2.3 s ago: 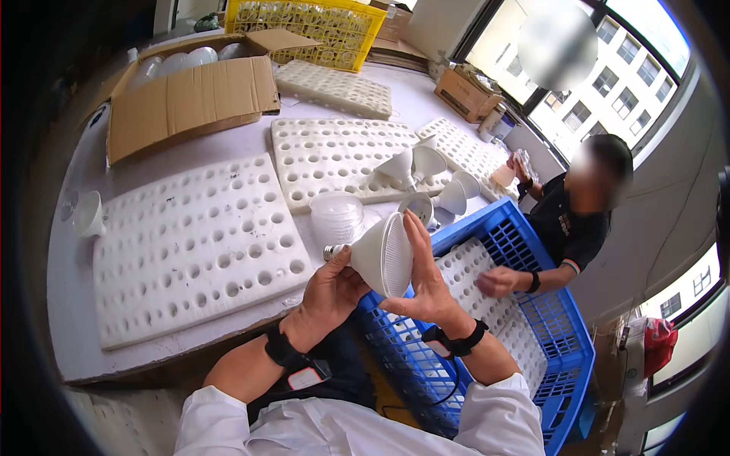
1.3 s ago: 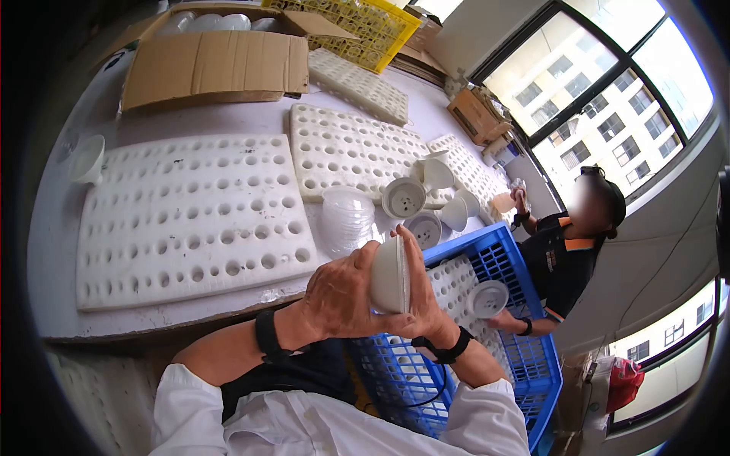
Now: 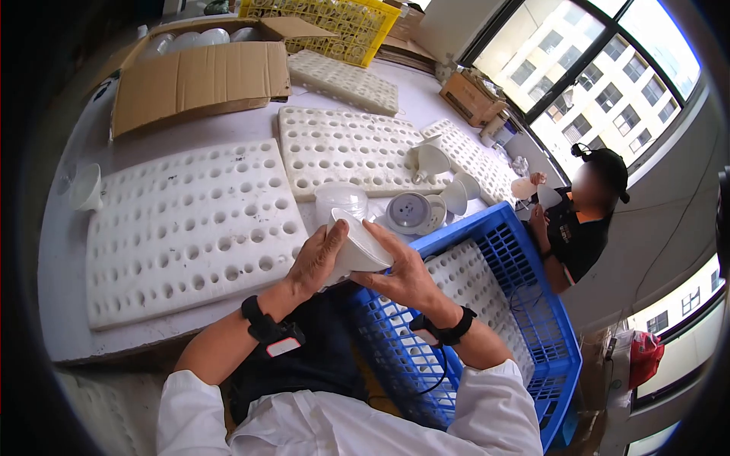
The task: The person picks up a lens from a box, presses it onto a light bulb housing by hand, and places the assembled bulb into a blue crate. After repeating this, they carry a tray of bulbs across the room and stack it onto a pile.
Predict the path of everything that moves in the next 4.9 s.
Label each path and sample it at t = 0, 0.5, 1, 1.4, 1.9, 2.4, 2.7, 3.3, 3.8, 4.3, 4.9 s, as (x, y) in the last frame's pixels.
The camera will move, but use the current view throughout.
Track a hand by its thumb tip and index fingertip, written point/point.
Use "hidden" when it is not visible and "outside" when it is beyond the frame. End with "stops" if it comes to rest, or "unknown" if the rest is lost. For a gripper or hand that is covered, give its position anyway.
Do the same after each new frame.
white bulb with fitted lens: (358, 246) (342, 255) (327, 266) (301, 271) (72, 224) (80, 239) stops
white bulb housing: (408, 212) (408, 212) (408, 212) (408, 212) (408, 212) (408, 212) (408, 212) (409, 211) (428, 179) (272, 297) (256, 295)
clear round lens: hidden hidden hidden hidden hidden hidden (341, 203) (341, 203) (341, 203) (341, 203) (340, 180)
left hand: (337, 219)/(355, 226) (308, 218)/(358, 226) (314, 263)/(330, 243) (296, 289)/(282, 231) (72, 222)/(72, 216) (69, 246)/(63, 233) (58, 285)/(61, 287) (95, 287)/(95, 272) (222, 289)/(214, 261) (279, 306)/(267, 274) (258, 308)/(249, 289)
right hand: (358, 281)/(366, 222) (352, 285)/(377, 201) (348, 314)/(351, 232) (305, 284)/(299, 221) (432, 179)/(435, 155) (446, 203)/(440, 192) (427, 197)/(428, 180) (424, 199)/(417, 193) (441, 169)/(439, 158) (320, 209)/(323, 175) (330, 192)/(342, 159)

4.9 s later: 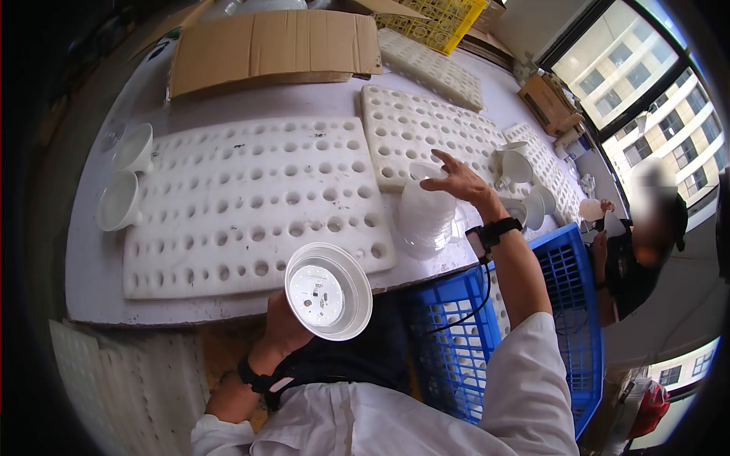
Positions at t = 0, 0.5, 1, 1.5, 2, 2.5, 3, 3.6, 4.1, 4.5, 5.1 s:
white bulb housing: (327, 291) (372, 257) (372, 261) (371, 248) (370, 254) (371, 255) (383, 270) (359, 277) (352, 270) (363, 265) (125, 287)
clear round lens: (429, 177) (395, 251) (387, 255) (384, 235) (384, 248) (380, 250) (392, 267) (358, 277) (342, 270) (363, 280) (123, 288)
left hand: (330, 307)/(323, 286) (375, 285)/(359, 256) (368, 284)/(356, 266) (373, 290)/(362, 251) (377, 264)/(358, 232) (369, 264)/(358, 233) (367, 258)/(377, 225) (334, 264)/(362, 248) (330, 258)/(352, 235) (364, 293)/(362, 240) (110, 289)/(112, 269)
right hand: (422, 191)/(434, 155) (408, 299)/(398, 206) (397, 309)/(382, 219) (383, 290)/(380, 222) (379, 292)/(377, 240) (378, 293)/(375, 241) (381, 298)/(387, 275) (383, 308)/(393, 241) (381, 319)/(386, 238) (382, 299)/(380, 241) (425, 254)/(425, 198)

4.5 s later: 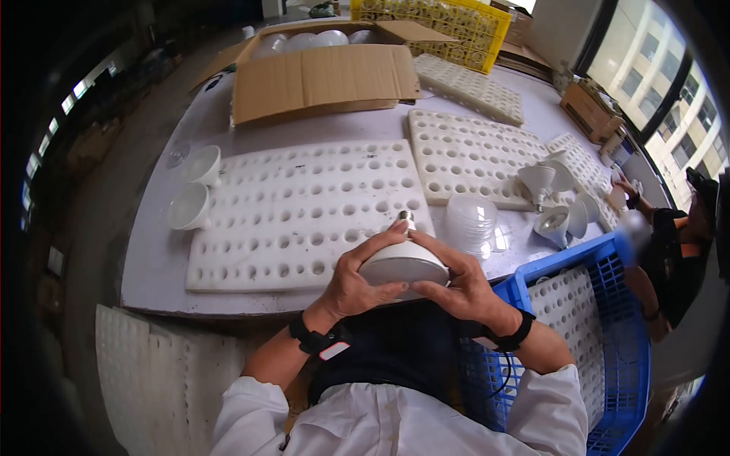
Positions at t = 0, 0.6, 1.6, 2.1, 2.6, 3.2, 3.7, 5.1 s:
white bulb housing: (404, 260) (191, 272) (183, 263) stops
white bulb housing: (537, 181) (537, 181) (537, 181) (537, 181) (537, 181) (533, 179) (530, 177) (339, 283)
clear round lens: (404, 274) (188, 273) (179, 262) stops
left hand: (402, 281)/(401, 234) (177, 270)/(181, 256) (278, 309)/(264, 286) (328, 284)/(321, 267) (327, 285)/(320, 266) (322, 277)/(319, 264) (315, 276)/(315, 269) (356, 306)/(361, 297)
right hand: (417, 285)/(415, 234) (454, 245)/(455, 198) (569, 189)/(565, 176) (592, 188)/(591, 175) (552, 157)/(564, 150) (489, 167)/(494, 154) (526, 197)/(534, 202) (449, 240)/(447, 200)

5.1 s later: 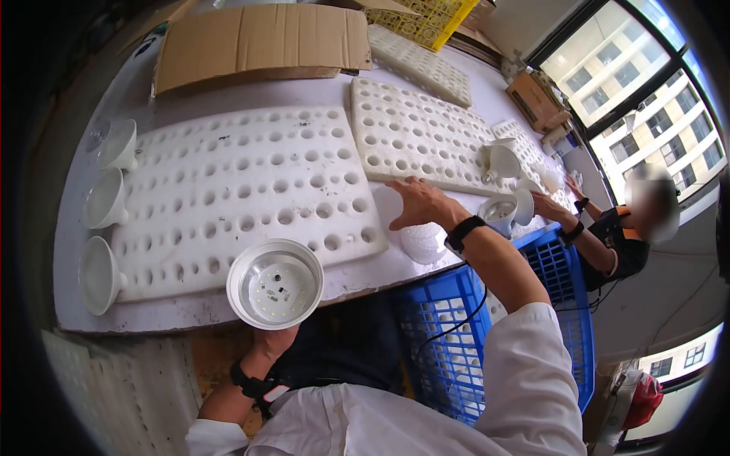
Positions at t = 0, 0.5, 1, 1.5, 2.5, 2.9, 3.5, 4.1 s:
white bulb housing: (275, 284) (261, 282) (382, 299) (375, 290) (375, 278) (374, 268) (378, 278) (384, 255)
clear round lens: (389, 206) (497, 253) (468, 255) (397, 285) (390, 263) (384, 257) (385, 257) (385, 242)
left hand: (296, 305)/(300, 295) (299, 304)/(302, 279) (374, 317)/(366, 276) (363, 302)/(353, 275) (382, 312)/(364, 254) (408, 299)/(359, 231) (349, 245)/(378, 238) (414, 277)/(360, 223)
right hand: (395, 227)/(392, 182) (528, 311)/(466, 191) (511, 289)/(446, 207) (412, 332)/(392, 245) (388, 312)/(385, 234) (379, 305)/(387, 231) (382, 302)/(386, 240) (387, 285)/(395, 234)

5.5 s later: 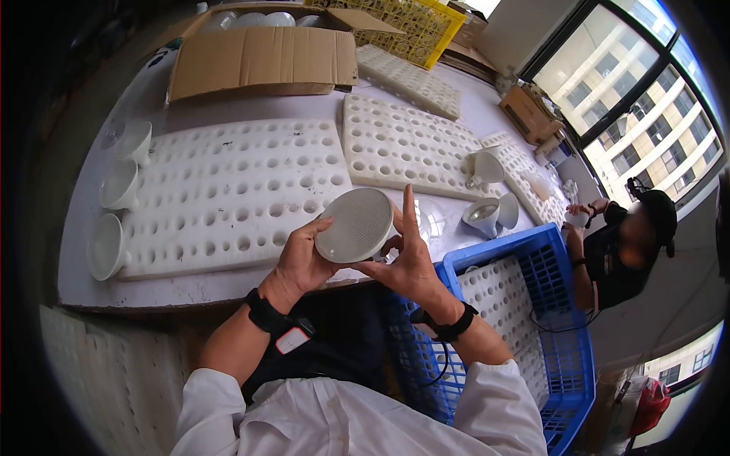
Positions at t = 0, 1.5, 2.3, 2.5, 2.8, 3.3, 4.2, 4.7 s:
white bulb housing: (357, 227) (378, 227) (360, 241) (354, 231) (221, 130) (180, 128) stops
clear round lens: (355, 226) (378, 257) (363, 248) (356, 236) (220, 129) (180, 124) stops
left hand: (328, 217)/(354, 212) (372, 264)/(377, 218) (356, 270)/(351, 205) (349, 252)/(343, 196) (223, 136)/(221, 124) (173, 117)/(173, 127) (229, 210)/(232, 206) (229, 215)/(232, 211)
right hand: (355, 266)/(401, 188) (372, 260)/(386, 200) (364, 263)/(362, 238) (357, 255)/(357, 228) (394, 233)/(399, 199) (383, 243)/(382, 217) (466, 207)/(469, 185) (485, 236)/(489, 230)

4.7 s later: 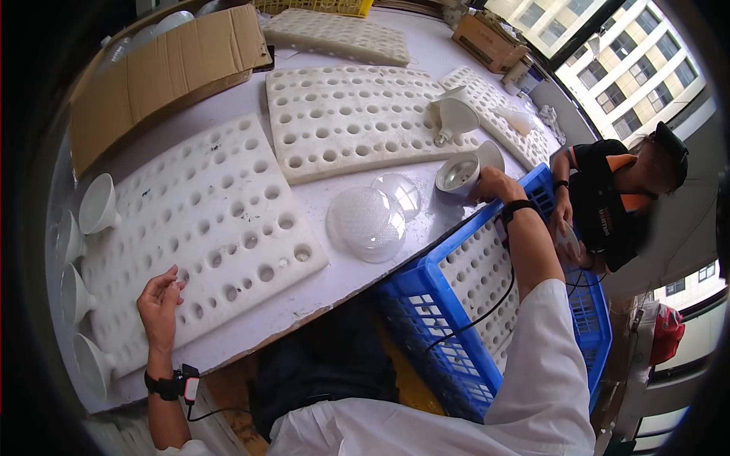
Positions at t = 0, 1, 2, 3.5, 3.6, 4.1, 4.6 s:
white bulb housing: (459, 178) (260, 292) (287, 297) (298, 315) (298, 312) (293, 314) (303, 327)
clear round lens: (365, 220) (365, 220) (365, 207) (313, 295) (314, 288) (318, 287) (331, 296)
left hand: (172, 285)/(173, 277) (287, 324)/(283, 305) (297, 333)/(282, 304) (317, 348)/(308, 318) (317, 349)/(312, 322) (313, 334)/(280, 275) (333, 358)/(275, 278)
right hand: (470, 202)/(474, 193) (347, 260)/(338, 211) (356, 214)/(366, 170) (337, 372)/(281, 279) (332, 368)/(282, 279) (322, 346)/(285, 282) (326, 349)/(298, 301)

